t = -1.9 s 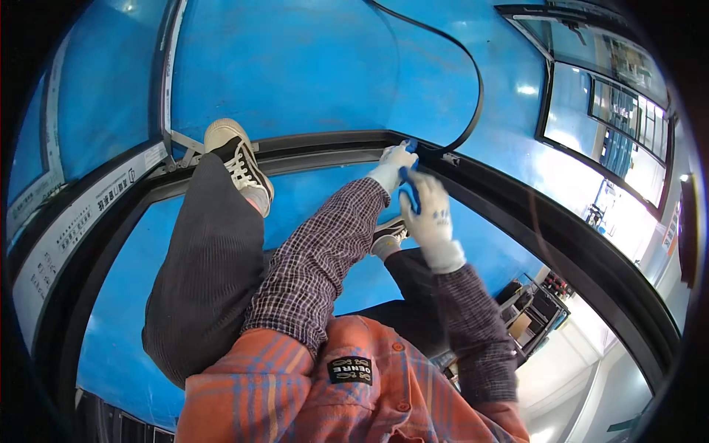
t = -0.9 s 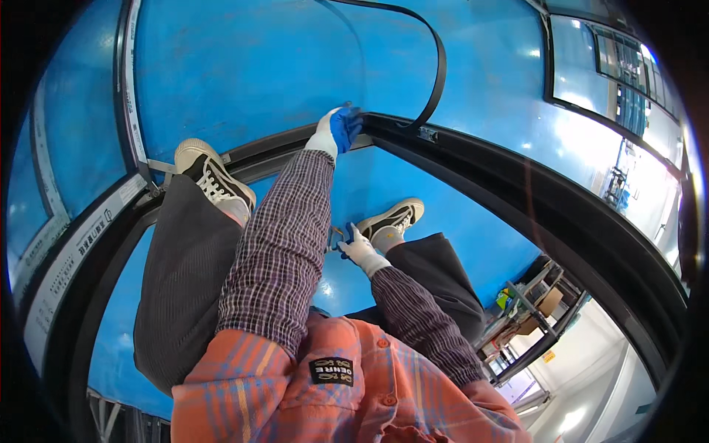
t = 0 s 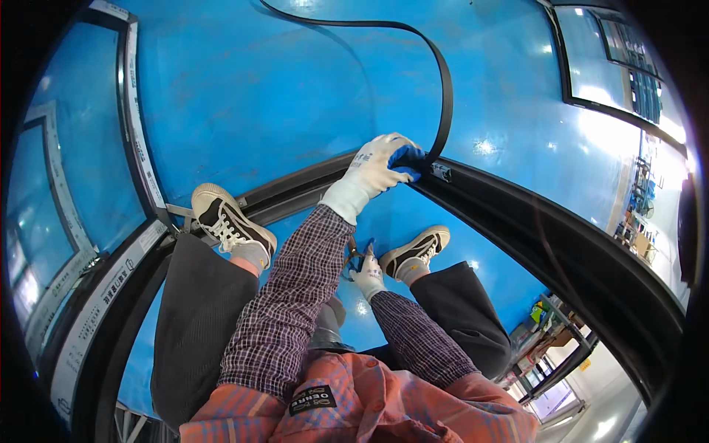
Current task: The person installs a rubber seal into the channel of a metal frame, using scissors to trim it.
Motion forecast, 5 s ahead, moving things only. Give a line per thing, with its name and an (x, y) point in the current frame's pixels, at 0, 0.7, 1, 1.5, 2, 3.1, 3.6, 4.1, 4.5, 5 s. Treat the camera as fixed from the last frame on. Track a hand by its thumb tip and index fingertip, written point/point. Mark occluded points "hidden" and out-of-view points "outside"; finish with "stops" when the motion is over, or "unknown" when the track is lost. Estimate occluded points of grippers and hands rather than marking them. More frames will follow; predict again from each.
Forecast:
large scissors with brass handles: (353, 250) (357, 244) (365, 243) (422, 269) (418, 256) (417, 251) (418, 238) (404, 220) (399, 218) (397, 216)
long black rubber seal strip: (444, 69) (437, 71) (422, 49) (425, 39) (334, 35) (422, 37) (463, 27) (433, 33) (436, 27) (426, 27)
left hand: (408, 175)/(415, 151) (400, 157)/(411, 146) (415, 146)/(423, 130) (415, 157)/(401, 125) (397, 150)/(382, 142) (422, 162)/(421, 141) (438, 174)/(436, 149) (422, 163)/(425, 139) stops
right hand: (354, 271)/(371, 245) (355, 265)/(365, 242) (364, 266)/(364, 239) (424, 298)/(424, 263) (428, 279)/(436, 250) (425, 274)/(432, 249) (426, 251)/(403, 238) (432, 230)/(384, 213) (429, 229)/(381, 205) (422, 228)/(379, 202)

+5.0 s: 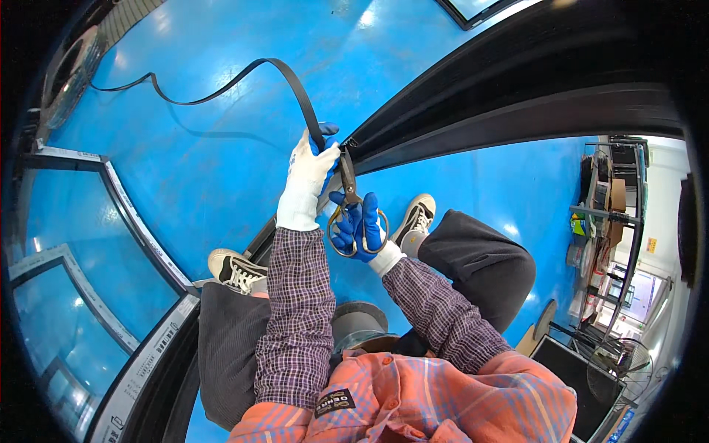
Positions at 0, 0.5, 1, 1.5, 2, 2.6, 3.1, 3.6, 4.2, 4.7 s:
large scissors with brass handles: (351, 197) (332, 206) (327, 207) (330, 206) (328, 204) (345, 202) (377, 201) (377, 198) (374, 204) (373, 210)
long black rubber seal strip: (279, 64) (233, 91) (223, 94) (223, 94) (218, 96) (236, 91) (257, 114) stops
left hand: (336, 147)/(331, 134) (300, 158)/(302, 155) (296, 163)/(299, 163) (300, 163)/(301, 164) (297, 165)/(299, 166) (308, 175)/(310, 175) (344, 166)/(330, 155) (354, 163)/(343, 142) (347, 158)/(343, 140) (351, 154)/(349, 136)
right hand: (374, 194)/(333, 196) (328, 209)/(323, 205) (320, 216)/(324, 208) (323, 210)/(324, 208) (322, 210)/(326, 210) (336, 207)/(344, 207) (375, 226)/(380, 206) (381, 223)/(384, 204) (378, 227)/(380, 210) (377, 234)/(378, 216)

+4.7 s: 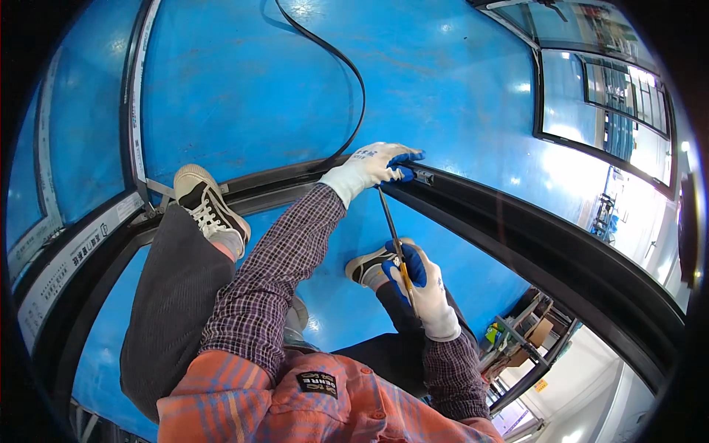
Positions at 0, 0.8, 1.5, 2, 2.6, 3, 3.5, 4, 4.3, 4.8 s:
large scissors with brass handles: (397, 244) (393, 245) (395, 246) (396, 249) (393, 249) (388, 249) (390, 250) (392, 261) (396, 262) (385, 258)
long black rubber seal strip: (348, 63) (348, 63) (348, 63) (348, 63) (348, 63) (348, 63) (348, 63) (348, 63) (348, 63) (317, 48)
left hand: (401, 172)/(411, 155) (407, 174)/(415, 153) (403, 166)/(410, 151) (398, 165)/(404, 149) (394, 168)/(397, 152) (394, 165)/(398, 150) (387, 160)/(397, 146) (375, 147)/(388, 142) (381, 160)/(383, 143) (324, 170)/(316, 167)
right hand: (388, 269)/(395, 251) (384, 266)/(392, 250) (387, 268)/(394, 252) (387, 268)/(394, 251) (385, 272)/(393, 252) (382, 272)/(393, 251) (383, 274)/(394, 250) (386, 284)/(395, 260) stops

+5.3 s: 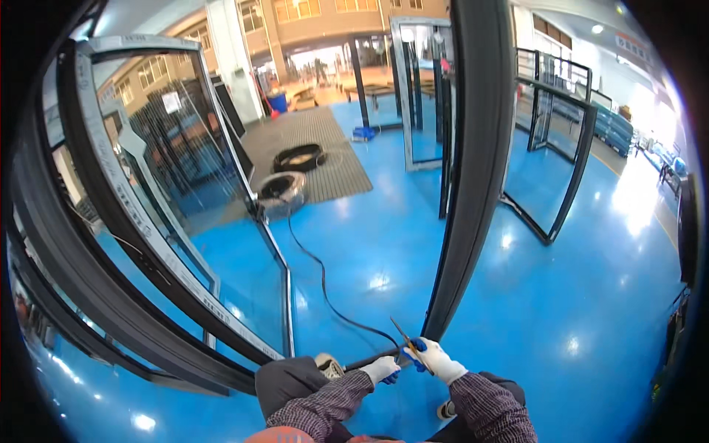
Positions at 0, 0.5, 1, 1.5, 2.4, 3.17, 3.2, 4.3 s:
large scissors with brass handles: (410, 344) (397, 319) (392, 324) (398, 323) (398, 325) (398, 328) (399, 327) (473, 295)
long black rubber seal strip: (330, 307) (331, 276) (318, 276) (328, 261) (321, 261) (313, 271) (312, 270) (368, 241)
left hand: (399, 364)/(397, 369) (387, 347)/(389, 336) (381, 333)/(382, 328) (384, 331)/(388, 319) (389, 331)/(382, 322) (380, 324)/(370, 323) (379, 319)/(370, 319) (461, 236)/(460, 245)
right hand: (406, 351)/(412, 350) (394, 329)/(397, 316) (390, 333)/(389, 325) (393, 335)/(393, 323) (397, 339)/(395, 324) (402, 343)/(400, 324) (402, 343)/(401, 324) (472, 274)/(481, 263)

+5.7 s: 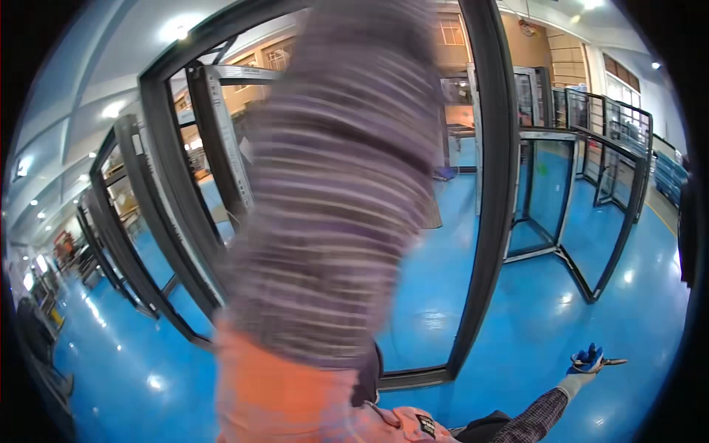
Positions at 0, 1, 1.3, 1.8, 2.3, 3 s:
large scissors with brass handles: (604, 362) (407, 347) (323, 371) (299, 399) (275, 376) (245, 386)
long black rubber seal strip: hidden (164, 206) (252, 303) (252, 328) (291, 310) (239, 293)
left hand: (570, 246)/(562, 241) (180, 288)/(182, 287) (227, 352)/(231, 352) (232, 360)/(236, 364) (244, 394)/(247, 398) (198, 339)/(202, 348)
right hand: (604, 350)/(598, 346) (395, 359)/(392, 348) (324, 383)/(320, 375) (299, 405)/(301, 405) (269, 384)/(275, 384) (239, 392)/(245, 391)

